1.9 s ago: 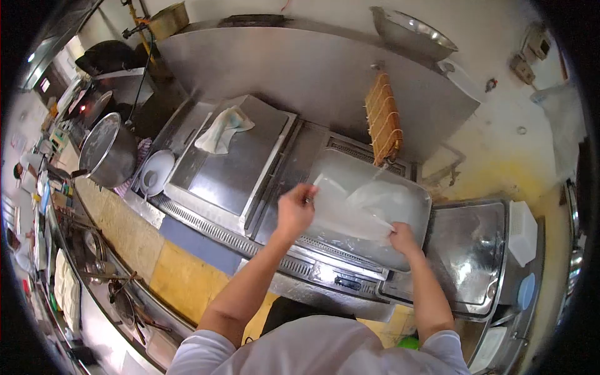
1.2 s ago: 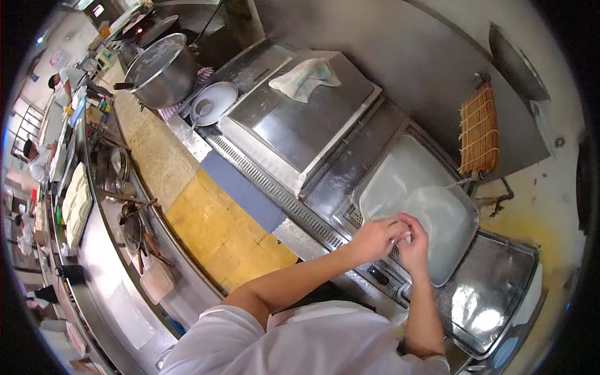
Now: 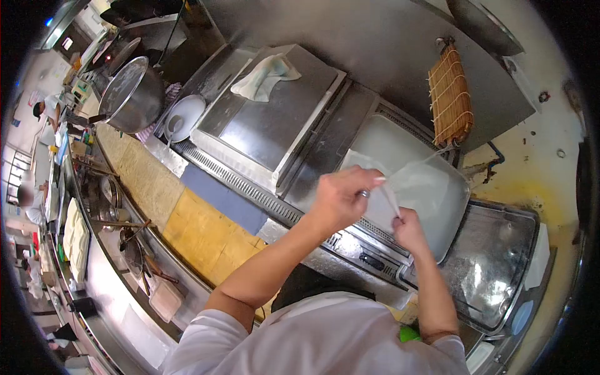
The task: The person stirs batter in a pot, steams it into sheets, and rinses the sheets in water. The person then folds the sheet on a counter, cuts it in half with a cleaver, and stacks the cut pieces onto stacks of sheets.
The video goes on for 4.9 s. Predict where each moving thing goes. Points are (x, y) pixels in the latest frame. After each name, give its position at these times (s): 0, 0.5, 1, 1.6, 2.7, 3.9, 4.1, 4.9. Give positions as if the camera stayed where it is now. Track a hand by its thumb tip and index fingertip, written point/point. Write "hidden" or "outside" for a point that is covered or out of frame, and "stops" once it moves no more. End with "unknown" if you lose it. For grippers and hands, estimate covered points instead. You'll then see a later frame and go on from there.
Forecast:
thin white steaming cloth: (382, 199) (399, 198) (394, 194) (393, 211) (403, 190) (395, 176) (398, 192) (397, 177)
left hand: (360, 189)/(378, 179) (385, 176)/(408, 168) (383, 152)/(397, 142) (379, 179)/(374, 176) (392, 136)/(414, 123) (377, 114)/(390, 100) (379, 134)/(394, 125) (370, 120)/(385, 107)
right hand: (397, 221)/(390, 217) (411, 220)/(407, 216) (429, 227)/(426, 214) (427, 224)/(427, 222) (432, 228)/(429, 219) (414, 200)/(414, 195) (430, 197)/(429, 189) (430, 201)/(427, 196)

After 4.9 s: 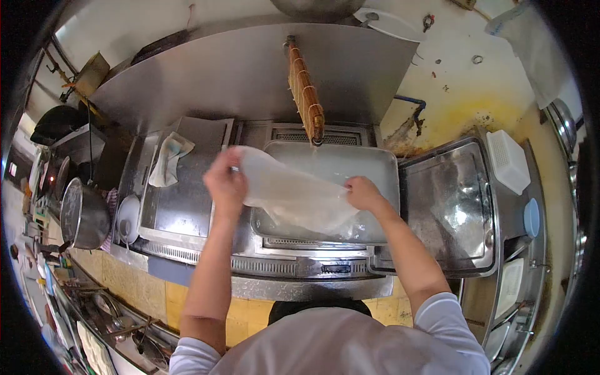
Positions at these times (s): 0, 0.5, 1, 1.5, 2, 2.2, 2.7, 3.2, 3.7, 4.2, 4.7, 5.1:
thin white steaming cloth: (294, 195) (294, 192) (307, 204) (311, 207) (315, 210) (307, 207) (309, 219) (300, 212) (304, 214) (319, 223) (327, 208) (318, 206)
left hand: (235, 167)/(239, 150) (216, 160)/(217, 160) (337, 178)/(332, 175) (322, 164)/(321, 160) (287, 178)/(286, 176) (293, 181)/(300, 171) (302, 206)/(298, 205) (239, 191)/(235, 191) (329, 178)/(327, 171) (324, 180)/(342, 166) (319, 170)/(312, 173) (305, 174)/(314, 164)
right hand: (349, 193)/(346, 190) (373, 193)/(369, 189) (334, 179)/(330, 168) (319, 170)/(316, 172) (357, 196)/(352, 190) (323, 198)/(319, 194) (348, 209)/(346, 207) (361, 194)/(360, 196) (343, 169)/(337, 155) (332, 186)/(325, 188) (357, 186)/(356, 179) (322, 187)/(319, 188)

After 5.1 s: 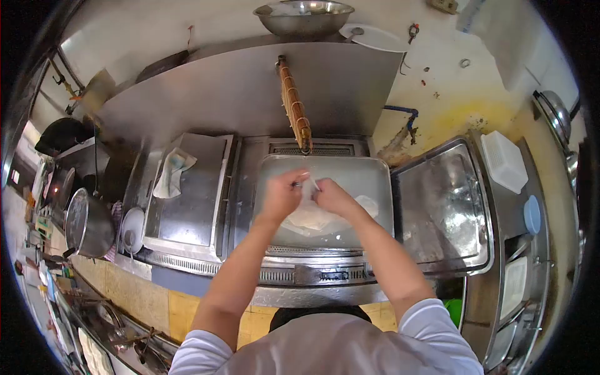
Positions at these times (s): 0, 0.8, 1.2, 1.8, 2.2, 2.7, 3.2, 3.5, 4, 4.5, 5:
thin white steaming cloth: (311, 212) (307, 208) (305, 214) (298, 203) (306, 224) (313, 218) (368, 194) (367, 210) (359, 209) (370, 191) (330, 207)
left hand: (297, 182)/(305, 172) (267, 186)/(273, 177) (254, 205)/(255, 201) (261, 170)/(266, 160) (285, 189)/(295, 176) (315, 163)/(315, 168) (285, 235)/(279, 235) (293, 204)/(290, 190) (340, 209)/(343, 210) (253, 181)/(268, 162) (225, 174)/(222, 176)
right hand: (315, 195)/(312, 196) (344, 195)/(339, 187) (362, 202)/(361, 202) (327, 204)/(324, 201) (300, 195)/(294, 190) (311, 174)/(312, 178) (443, 129)/(439, 127) (377, 163)/(377, 164) (368, 168)/(371, 171) (493, 134)/(487, 145) (453, 179)/(451, 187)

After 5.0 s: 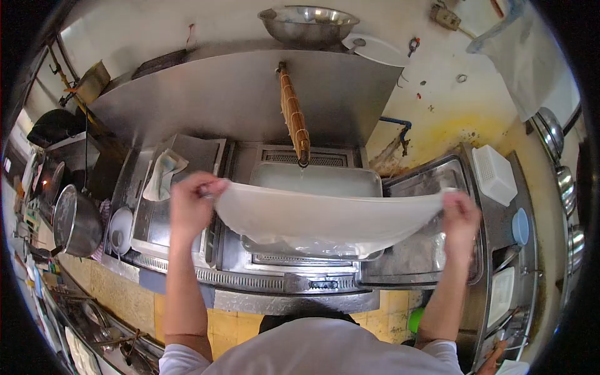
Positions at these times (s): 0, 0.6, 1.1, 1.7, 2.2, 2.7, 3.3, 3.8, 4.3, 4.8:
thin white steaming cloth: (326, 219) (318, 206) (303, 210) (303, 210) (303, 210) hidden hidden hidden hidden hidden
left hand: (222, 183)/(219, 185) (270, 231)/(273, 220) (277, 270)/(275, 261) (244, 346)/(237, 340) outside outside outside outside stops
right hand: (448, 195)/(445, 203) (359, 240)/(360, 229) (340, 274)/(344, 263) (250, 347)/(243, 337) outside outside outside outside stops

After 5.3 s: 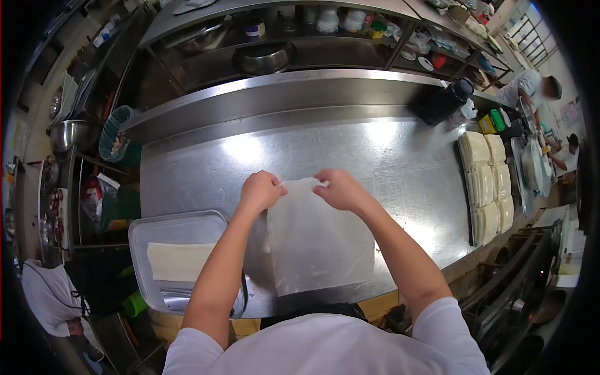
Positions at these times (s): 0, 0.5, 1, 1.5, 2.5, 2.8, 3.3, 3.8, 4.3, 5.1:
translucent steamed rice sheet: (321, 234) (320, 235) (322, 235) (321, 248) (323, 249) (321, 252) (322, 252) (325, 250) (324, 256) (325, 281)
left hand: (284, 192)/(276, 189) (281, 189)/(273, 185) (281, 192)/(274, 190) (276, 268)/(274, 263) (272, 222)/(269, 214) (278, 229)/(272, 225) (277, 232)/(270, 231) (284, 230)/(279, 226) (276, 258)/(273, 251) (266, 290)/(263, 283)
right hand: (317, 189)/(318, 177) (351, 190)/(345, 187) (371, 186)/(369, 187) (374, 250)/(371, 242) (271, 249)/(275, 227) (317, 226)/(322, 210) (297, 228)/(292, 222) (368, 222)/(362, 221) (381, 241)/(380, 240) (335, 285)/(334, 276)

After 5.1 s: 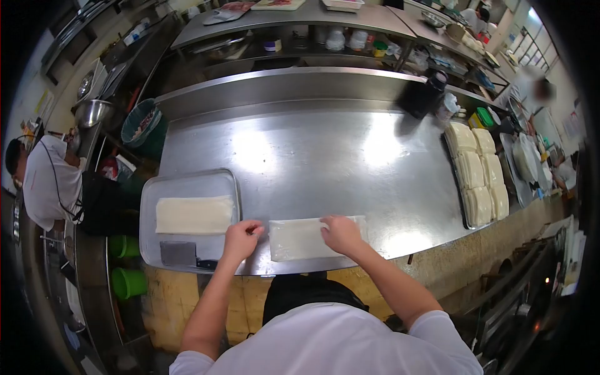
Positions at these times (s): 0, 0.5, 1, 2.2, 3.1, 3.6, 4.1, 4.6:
translucent steamed rice sheet: (317, 238) (315, 237) (324, 237) (235, 250) (183, 215) (187, 215) stops
left hand: (260, 230)/(259, 225) (275, 235)/(272, 228) (283, 228)/(277, 231) (183, 226)/(182, 228) (147, 202)/(149, 205) (152, 204)/(153, 205) (153, 225)/(148, 221) (155, 239)/(156, 239)
right hand: (324, 229)/(324, 222) (279, 230)/(279, 224) (346, 264)/(348, 258) (282, 249)/(276, 246) (212, 206)/(211, 205) (214, 208)/(217, 207) (199, 248)/(201, 239) (198, 267)/(199, 260)

